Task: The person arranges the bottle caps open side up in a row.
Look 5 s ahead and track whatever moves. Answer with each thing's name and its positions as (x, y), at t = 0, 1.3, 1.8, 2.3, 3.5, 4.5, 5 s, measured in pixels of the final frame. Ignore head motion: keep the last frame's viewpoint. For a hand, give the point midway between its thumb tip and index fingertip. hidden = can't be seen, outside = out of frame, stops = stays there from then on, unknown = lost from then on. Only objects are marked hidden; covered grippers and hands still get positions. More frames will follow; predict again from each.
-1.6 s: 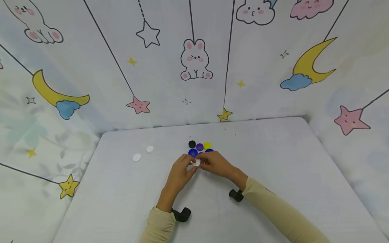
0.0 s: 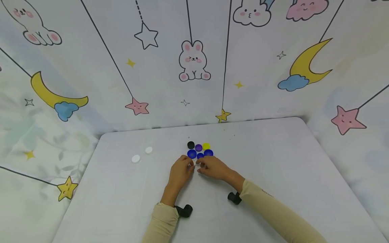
left hand: (194, 167) (182, 160) (151, 158) (143, 160) (144, 155) (151, 153) (155, 153)

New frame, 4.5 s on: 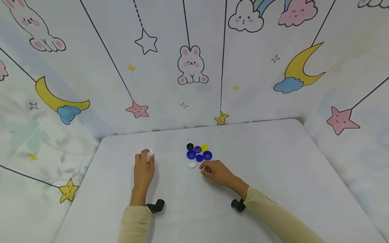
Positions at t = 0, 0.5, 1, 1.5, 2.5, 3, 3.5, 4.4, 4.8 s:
large white bottle cap: hidden hidden (155, 157) (161, 159) (191, 161) (201, 163) stops
left hand: (151, 154) (155, 154) (161, 155) (166, 158) (192, 163) (203, 164) (203, 168) (201, 166) (197, 163)
right hand: (202, 172) (202, 172) (202, 172) (202, 172) (200, 165) (203, 166) (205, 168) (206, 163) (206, 165)

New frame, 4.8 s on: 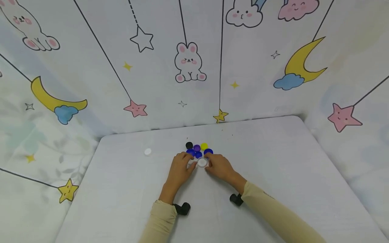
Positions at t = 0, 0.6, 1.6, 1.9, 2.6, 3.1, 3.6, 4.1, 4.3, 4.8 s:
white bottle cap: (148, 152) (148, 152) (149, 154) (153, 156) (170, 158) (182, 160) (193, 162) (198, 162) (200, 161) (205, 162)
left hand: (196, 162) (172, 154) (149, 155) (155, 156) (175, 156) (187, 158) (195, 164) (200, 164) (203, 164) (207, 163)

